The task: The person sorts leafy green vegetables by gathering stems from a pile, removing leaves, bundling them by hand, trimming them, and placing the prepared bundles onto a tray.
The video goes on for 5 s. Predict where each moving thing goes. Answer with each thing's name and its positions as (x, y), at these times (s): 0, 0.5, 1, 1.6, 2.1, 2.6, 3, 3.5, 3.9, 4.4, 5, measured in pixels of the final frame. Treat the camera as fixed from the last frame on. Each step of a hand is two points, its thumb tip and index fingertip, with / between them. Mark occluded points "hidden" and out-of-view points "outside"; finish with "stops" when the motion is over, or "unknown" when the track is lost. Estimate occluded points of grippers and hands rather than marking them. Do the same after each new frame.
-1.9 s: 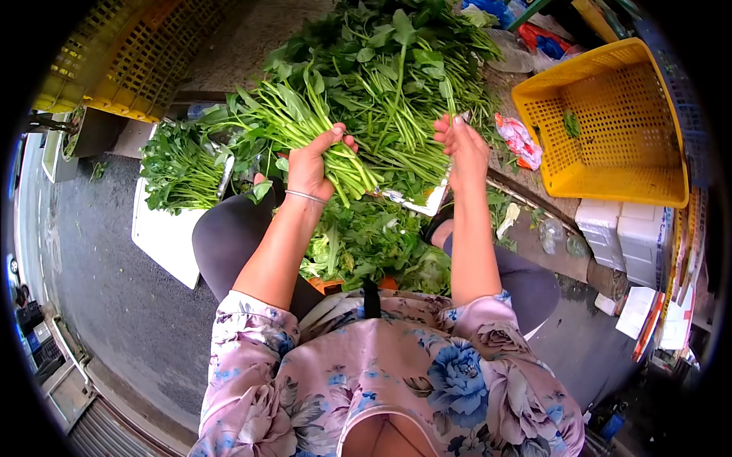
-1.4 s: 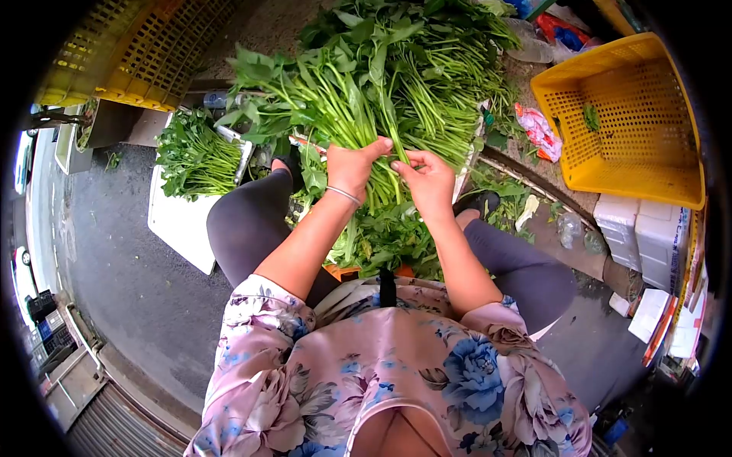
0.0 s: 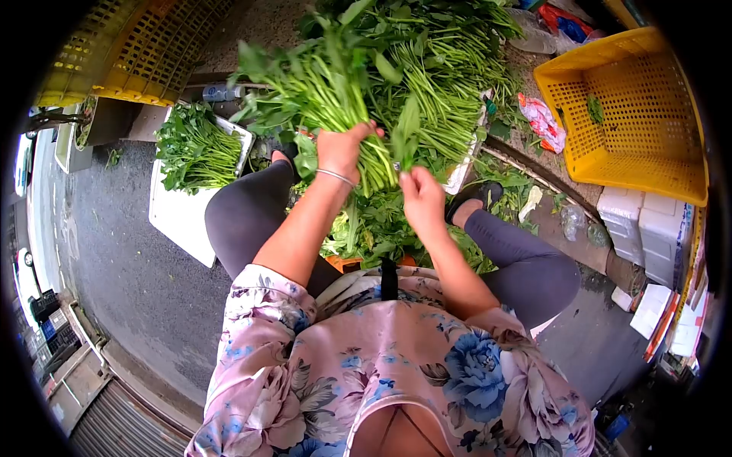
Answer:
large bunch of water spinach: (332, 103) (343, 99) (304, 99) (280, 91) (308, 97) (291, 97) (286, 103) (285, 106) (293, 105) (299, 98) (321, 96)
left hand: (372, 127)/(367, 119) (383, 132)/(378, 114) (348, 107)/(347, 99) (322, 102)/(310, 81) (353, 126)/(344, 106) (326, 104)/(320, 93) (314, 100)/(312, 93) (317, 102)/(319, 97) (329, 110)/(321, 100) (339, 106)/(333, 98) (368, 118)/(359, 111)
right hand: (401, 177)/(406, 181) (367, 118)/(374, 118) (411, 188)/(415, 183) (335, 104)/(352, 94) (345, 99)/(342, 103) (427, 92)/(438, 84) (453, 78)/(450, 80) (431, 94)/(420, 97) (441, 104)/(462, 96) (418, 84)/(425, 82) (378, 148)/(382, 135)

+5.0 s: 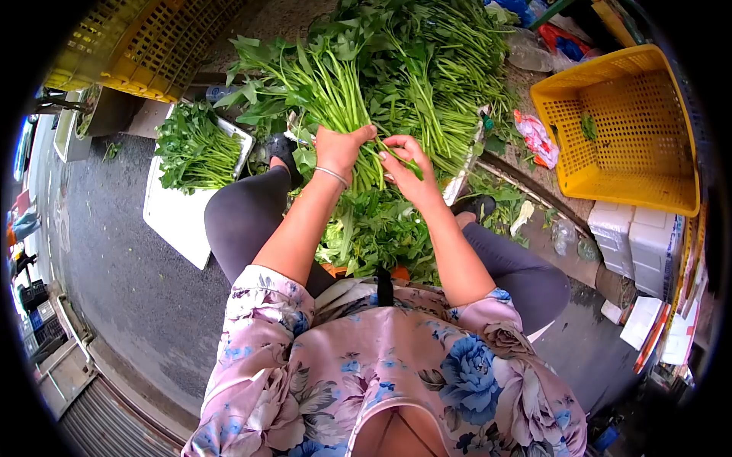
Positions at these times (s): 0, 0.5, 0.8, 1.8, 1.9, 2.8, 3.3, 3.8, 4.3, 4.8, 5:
large bunch of water spinach: (329, 103) (320, 104) (319, 106) (321, 99) (321, 108) (324, 107) (330, 111) (316, 103) (323, 103) (342, 104) (350, 99)
left hand: (373, 127)/(364, 120) (360, 122)/(352, 114) (356, 118)/(350, 111) (362, 123)/(360, 112) (360, 127)/(365, 115) (367, 120)/(363, 116) (373, 134)/(369, 129) (356, 117)/(351, 114) (366, 118)/(361, 113) (382, 117)/(377, 115) (388, 115)/(385, 110)
right hand: (381, 157)/(385, 144) (385, 177)/(388, 173) (415, 172)/(421, 162) (398, 173)/(395, 164) (404, 167)/(395, 163) (401, 156)/(402, 151) (379, 171)/(380, 168) (397, 193)/(402, 194) (461, 95)/(458, 94) (440, 115)/(437, 118) (422, 122)/(419, 123)

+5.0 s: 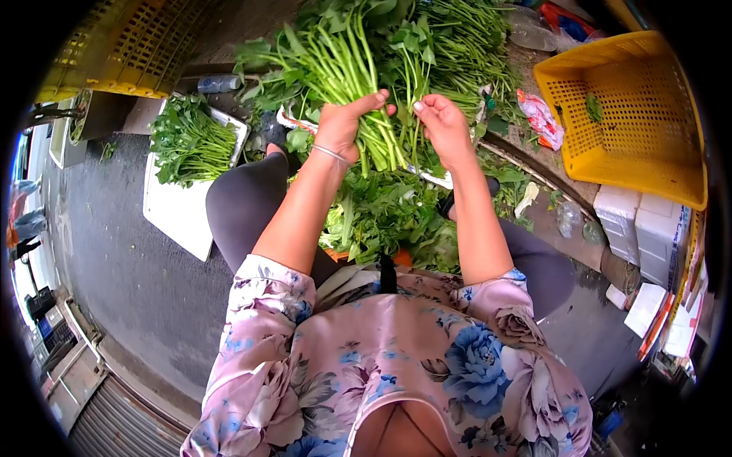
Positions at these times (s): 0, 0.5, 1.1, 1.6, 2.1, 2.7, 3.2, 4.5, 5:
large bunch of water spinach: (341, 82) (348, 95) (336, 91) (339, 91) (342, 95) (339, 96) (339, 97) (323, 92) (333, 94)
left hand: (382, 98)/(379, 92) (379, 113)/(378, 112) (370, 104)/(376, 102) (371, 107)/(375, 102) (373, 110)/(371, 104) (378, 108)/(375, 105) (369, 105)/(370, 107) (346, 89)/(352, 90) (362, 96)/(371, 94)
right hand: (419, 103)/(416, 105) (386, 118)/(387, 120) (403, 105)/(399, 107) (396, 108)/(394, 110) (387, 116)/(393, 108) (381, 118)/(384, 114) (387, 116)/(390, 111) (408, 181)/(410, 177) (394, 139)/(389, 129)

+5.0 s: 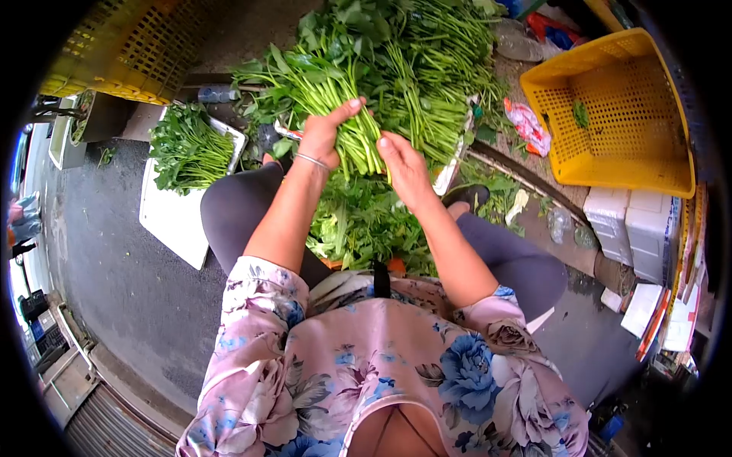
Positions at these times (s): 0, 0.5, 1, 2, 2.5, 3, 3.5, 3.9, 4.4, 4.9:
large bunch of water spinach: (329, 101) (327, 95) (395, 69) (470, 95) (496, 113) (530, 122) (545, 116) (485, 84) (222, 69) (128, 236)
small knife with green handle: (476, 109) (476, 109) (476, 109) (490, 164) (497, 151) (506, 154) (519, 185) (526, 139) (403, 110) (326, 173)
left hand: (356, 102)/(364, 101) (353, 111)/(355, 109) (362, 115)/(371, 109) (480, 77)/(486, 79) (497, 98)/(503, 102) (522, 120)/(523, 116) (529, 128)/(532, 124) (522, 146)/(518, 121) (239, 107)/(239, 78) (177, 210)/(178, 210)
right hand: (385, 141)/(381, 133) (379, 123)/(367, 128) (441, 115)/(437, 119) (476, 169)/(487, 160) (481, 165)/(489, 158) (488, 173)/(500, 164) (506, 181)/(511, 169) (520, 144)/(500, 134) (387, 116)/(390, 132) (329, 189)/(334, 196)

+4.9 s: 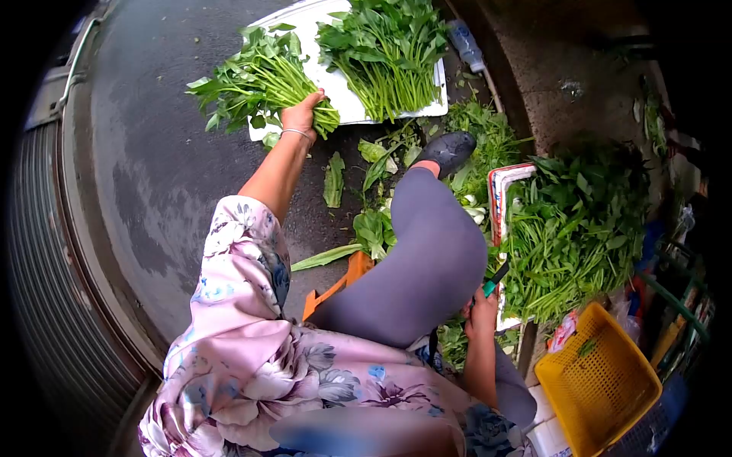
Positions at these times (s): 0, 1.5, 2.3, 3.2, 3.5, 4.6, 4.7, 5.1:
large bunch of water spinach: (269, 86) (384, 58) (428, 141) stops
small knife with green handle: (495, 280) (396, 98) (514, 346) hidden hidden (512, 347) stops
small bunch of water spinach stems: hidden hidden hidden (581, 283) (575, 300) (566, 286) (564, 287) (572, 290)
left hand: (321, 91)/(320, 89) (366, 69)/(318, 60) (347, 123)/(347, 114) (556, 299)/(557, 288) (558, 290)/(552, 285) (572, 285)/(569, 282) (567, 289)/(565, 285) (566, 290)/(564, 289)
right hand: (477, 281)/(474, 291) (394, 105)/(397, 103) (509, 342)/(500, 344) (574, 295)/(570, 295) (565, 316)/(561, 311) (466, 335)/(473, 330) (501, 335)/(498, 334) (561, 310)/(557, 300)

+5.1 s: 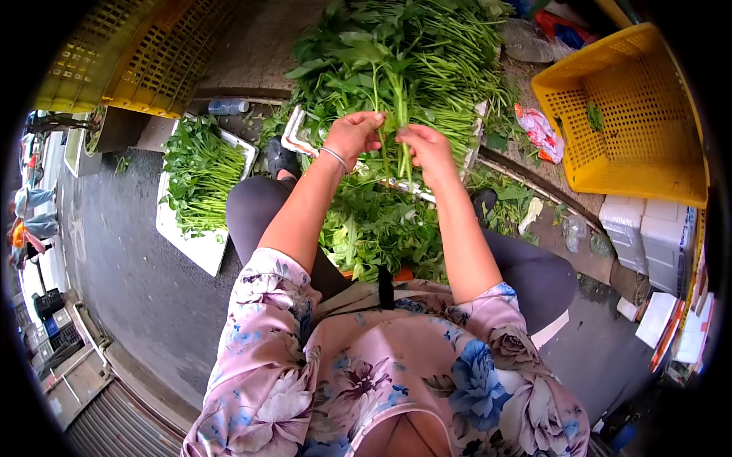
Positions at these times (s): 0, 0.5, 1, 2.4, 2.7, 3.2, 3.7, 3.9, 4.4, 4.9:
small bunch of water spinach stems: (387, 109) (370, 104) (357, 105) (323, 102) (347, 111) (363, 114) (360, 111) (360, 112) (356, 109) (306, 105)
left hand: (379, 117)/(383, 119) (383, 118)/(381, 128) (361, 111)/(368, 117) (337, 107)/(336, 112) (362, 117)/(361, 119) (385, 130)/(378, 126) (371, 123)/(368, 122) (369, 123)/(371, 123) (364, 116)/(367, 117) (313, 100)/(317, 103)
right hand: (401, 129)/(401, 129) (383, 145)/(390, 137) (390, 218)/(395, 215) (392, 149)/(412, 142) (389, 152)/(399, 148) (373, 159)/(380, 151) (379, 125)/(375, 123) (371, 117)/(373, 120) (375, 113)/(376, 114) (375, 199)/(380, 178)

